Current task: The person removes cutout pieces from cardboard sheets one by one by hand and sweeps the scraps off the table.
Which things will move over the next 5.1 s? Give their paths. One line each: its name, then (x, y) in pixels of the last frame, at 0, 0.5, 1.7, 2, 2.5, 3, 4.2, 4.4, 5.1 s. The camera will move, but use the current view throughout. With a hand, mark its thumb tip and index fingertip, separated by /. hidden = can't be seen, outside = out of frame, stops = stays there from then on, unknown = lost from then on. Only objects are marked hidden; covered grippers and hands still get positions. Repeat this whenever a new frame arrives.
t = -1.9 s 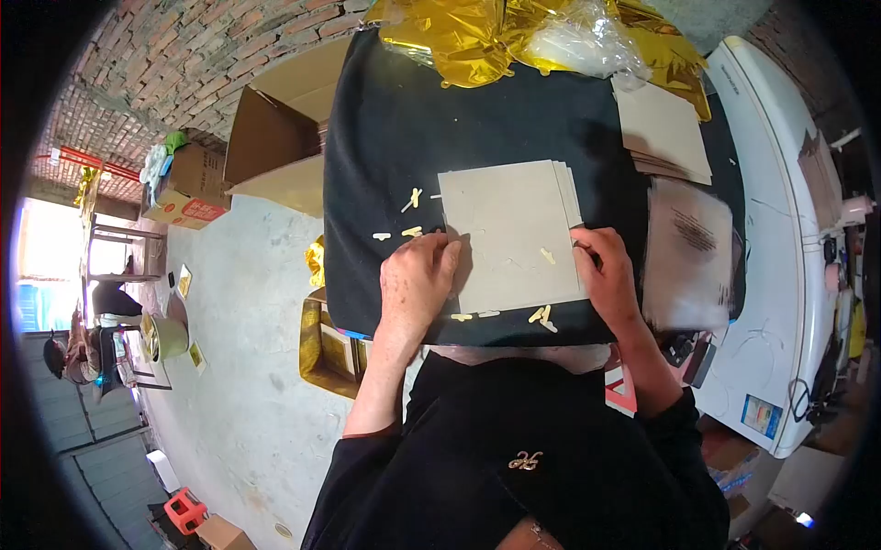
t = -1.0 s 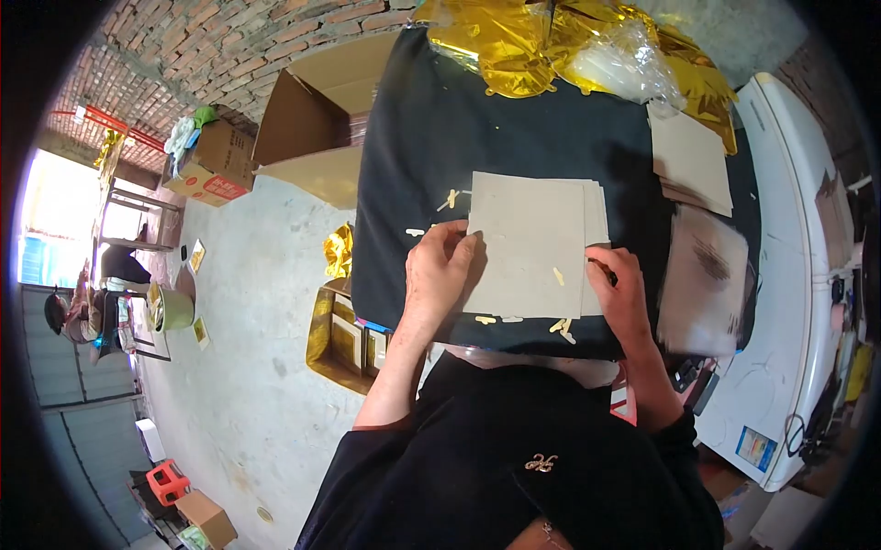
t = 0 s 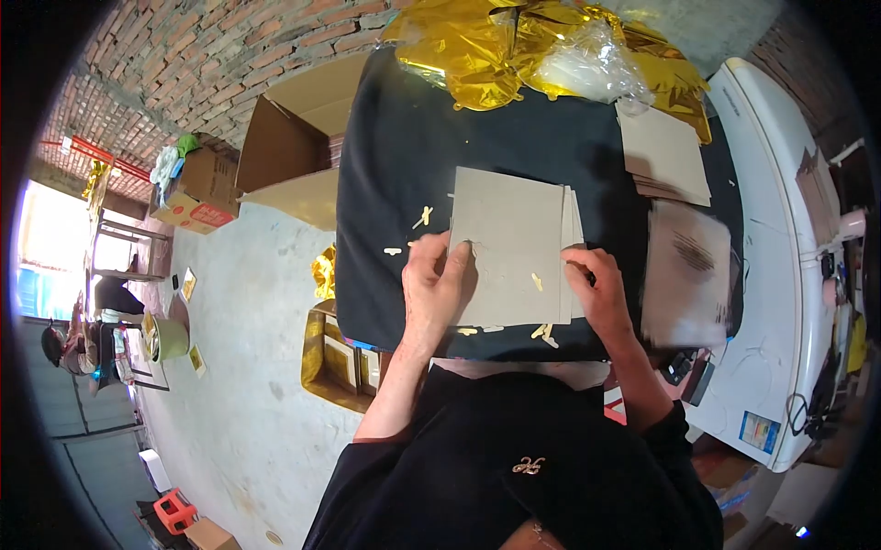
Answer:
grey cardboard sheets: (505, 249) (560, 190) (547, 223) (547, 231) (547, 241) (547, 223) (569, 209) stops
left hand: (462, 248)/(458, 234) (476, 210)/(486, 193) (487, 216)/(509, 217) (470, 218)/(483, 229) (456, 219)/(467, 247) (452, 212)/(458, 237) (314, 214)/(289, 191) (331, 210)/(308, 193) (474, 228)/(457, 244)
right hand: (571, 269)/(570, 255) (622, 215)/(620, 214) (614, 221)/(601, 210) (613, 240)/(597, 223) (612, 239)/(594, 223) (616, 240)/(604, 219) (633, 234)/(620, 221) (625, 237)/(616, 220) (630, 256)/(626, 226)

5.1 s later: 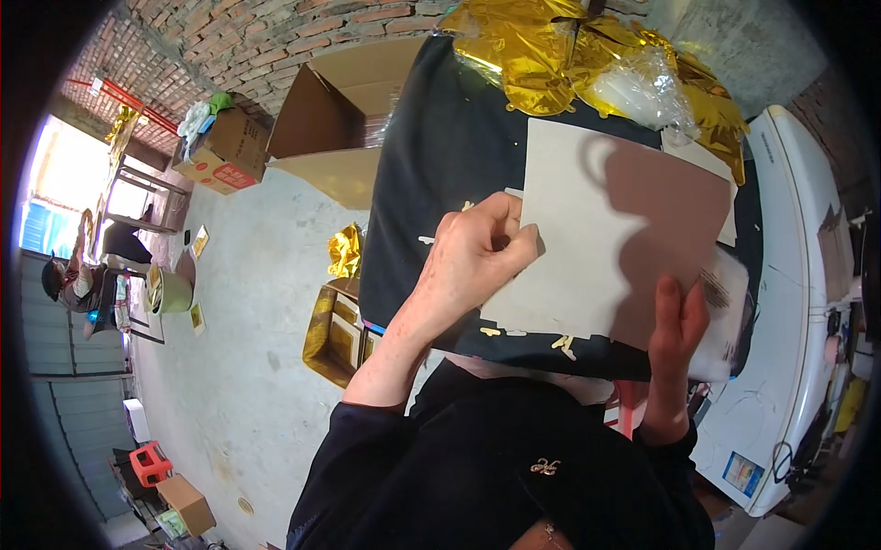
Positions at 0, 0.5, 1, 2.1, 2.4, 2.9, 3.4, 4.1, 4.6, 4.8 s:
grey cardboard sheets: (619, 227) (620, 233) (620, 240) (605, 227) (601, 228) (586, 238) (597, 242) (588, 245) (592, 239) (594, 234)
left hand: (526, 232)/(507, 245) (528, 235)/(514, 227) (535, 244)/(522, 245) (529, 226)/(523, 225) (531, 224)/(518, 222) (529, 227)/(510, 219) (526, 239)/(540, 233) (524, 236)/(541, 236) (525, 230)/(525, 242) (525, 218)/(520, 238)
right hand: (665, 284)/(664, 255) (655, 310)/(656, 280) (677, 284)/(672, 259) (648, 266)/(642, 261) (640, 278)/(640, 278) (619, 296)/(623, 292) (657, 266)/(647, 255) (644, 268)/(634, 250) (655, 254)/(639, 238) (657, 252)/(642, 236)

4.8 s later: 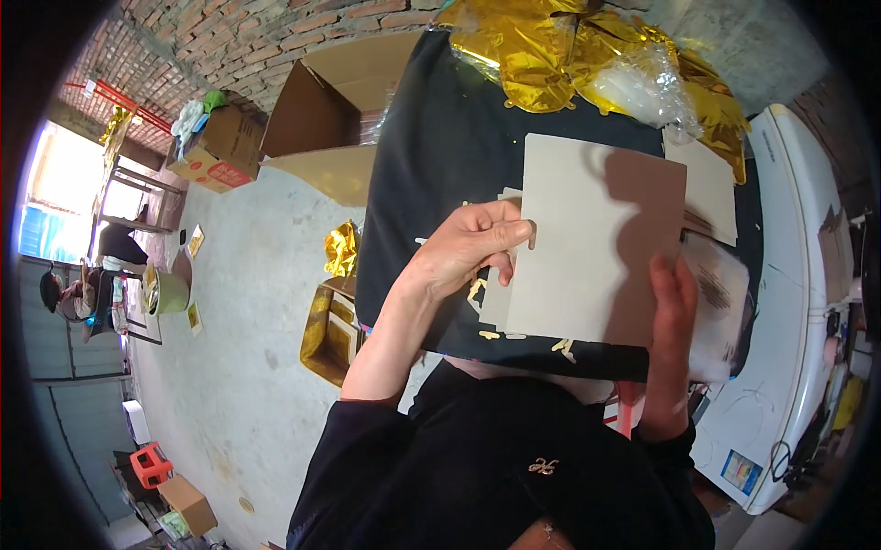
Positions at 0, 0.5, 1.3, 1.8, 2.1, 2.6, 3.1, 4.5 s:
grey cardboard sheets: (597, 238) (705, 224) (706, 185) stops
grey cardboard sheets: hidden (551, 265) (551, 265) (551, 265) (555, 262) (557, 260) (562, 267) (586, 216)
left hand: (527, 222)/(521, 242) (475, 208)/(473, 223) (474, 245)/(465, 237) (506, 265)/(492, 256) (510, 259)/(500, 244) (513, 261)/(505, 227) (522, 255)/(523, 240) (527, 237)/(520, 212)
right hand: (661, 257)/(645, 240) (719, 256)/(724, 242) (638, 286)/(635, 272) (606, 298)/(612, 280) (609, 298)/(612, 279) (615, 293)/(609, 280) (617, 291)/(612, 281) (624, 258)/(626, 239)

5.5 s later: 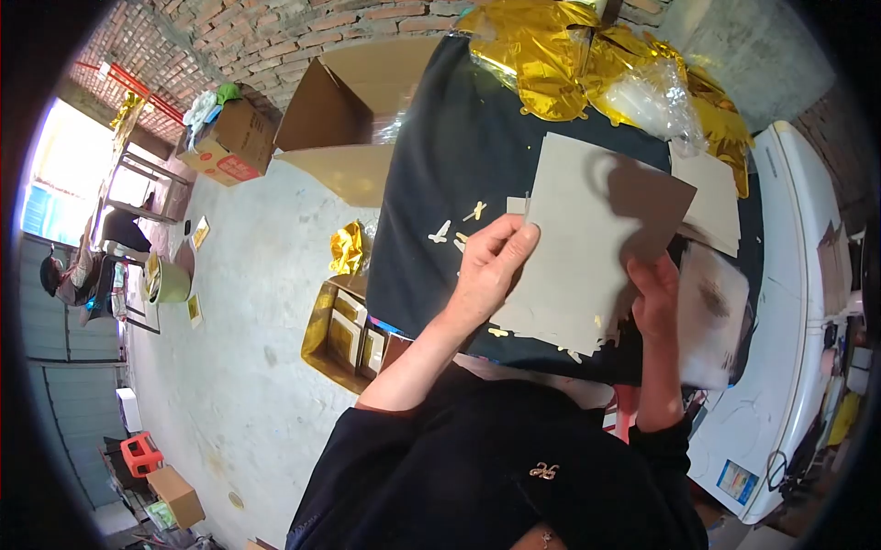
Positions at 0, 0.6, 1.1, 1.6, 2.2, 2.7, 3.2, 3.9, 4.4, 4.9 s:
grey cardboard sheets: (602, 228) (596, 250) (596, 245) (602, 235) (611, 239) (626, 247) (631, 252) (632, 248) (631, 265) (602, 279)
left hand: (533, 231)/(543, 240) (524, 229)/(513, 245) (517, 221)/(510, 234) (369, 193)/(352, 197) (541, 236)/(534, 239) (546, 248)/(526, 244) (553, 249)/(549, 250) (563, 255)/(562, 261) (564, 260)/(593, 253) (547, 271)/(541, 267)
right hand: (633, 262)/(631, 237) (636, 285)/(634, 251) (632, 281)/(631, 249) (642, 273)/(644, 247) (648, 276)/(650, 248) (653, 298)/(653, 275) (669, 300)/(673, 273) (678, 278)/(672, 250) (675, 286)/(669, 256) (649, 306)/(648, 276)

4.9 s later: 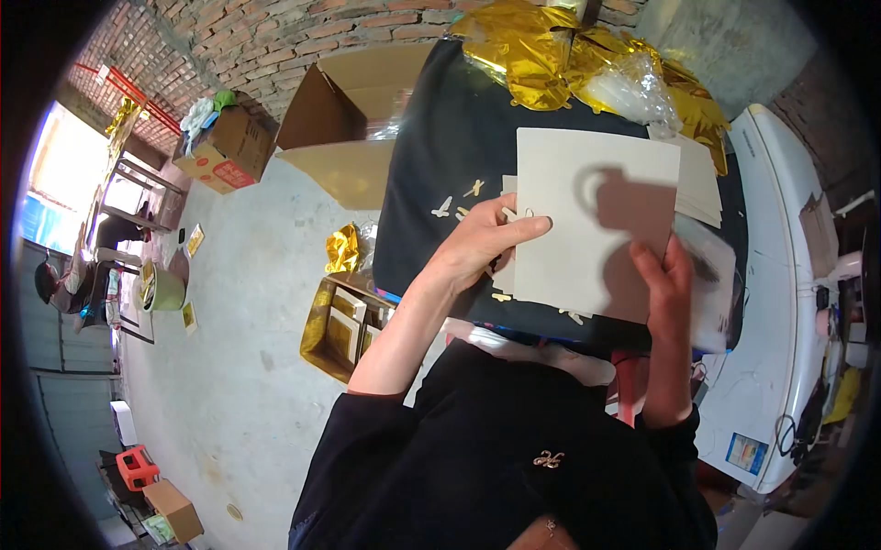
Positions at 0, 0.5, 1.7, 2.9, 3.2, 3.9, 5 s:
grey cardboard sheets: (595, 223) (593, 216) (702, 165) (688, 154) stops
grey cardboard sheets: hidden hidden (550, 243) (552, 243) (552, 244) (555, 249) (571, 190)
left hand: (545, 218)/(539, 222) (533, 211)/(519, 235) (382, 182)/(377, 175) (517, 226)/(505, 219) (516, 218)/(512, 220) (533, 211)/(530, 210) (535, 195)/(536, 181)
right hand: (639, 245)/(635, 222) (637, 234)/(630, 212) (712, 182)/(708, 180) (601, 245)/(614, 222) (604, 241)/(612, 221) (609, 236)/(614, 222) (621, 211)/(614, 205)

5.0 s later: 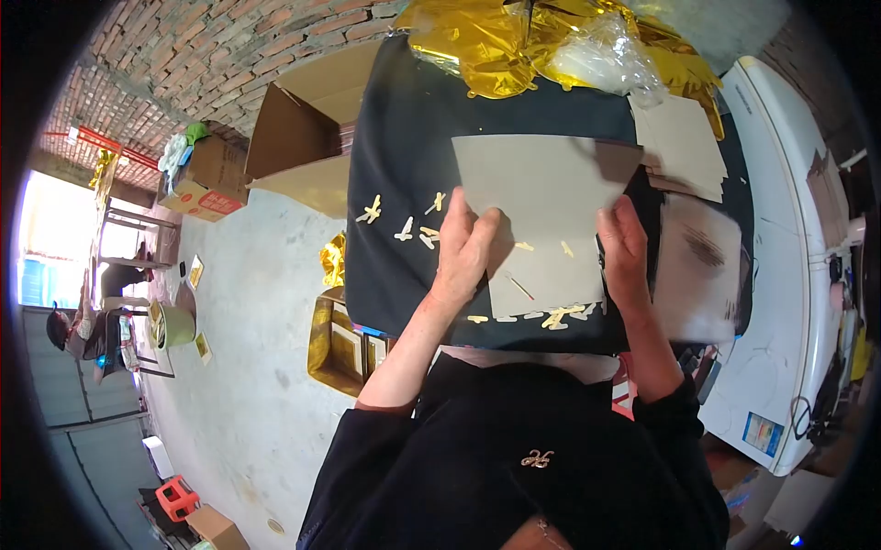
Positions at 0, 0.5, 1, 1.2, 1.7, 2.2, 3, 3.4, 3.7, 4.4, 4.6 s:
grey cardboard sheets: (542, 190) (554, 185) (569, 198) (578, 202) (583, 206) (574, 222) (551, 244) (552, 233) (551, 229) (556, 220) (560, 218)
left hand: (494, 210)/(494, 192) (476, 210)/(478, 206) (480, 221)/(467, 233) (484, 221)/(479, 220) (477, 224)/(464, 238) (481, 233)/(488, 230) (470, 260)/(504, 243) (478, 240)/(498, 225) (476, 233)/(478, 233) (463, 217)/(483, 221) (473, 216)/(489, 217)
right hand: (599, 212)/(591, 206) (610, 213)/(605, 210) (629, 236)/(626, 236) (634, 250)/(630, 246) (645, 261)/(642, 235) (640, 265)/(633, 243) (611, 230)/(593, 216) (613, 224)/(598, 213) (614, 221)/(600, 212) (621, 218)/(606, 207) (614, 221)/(601, 210)

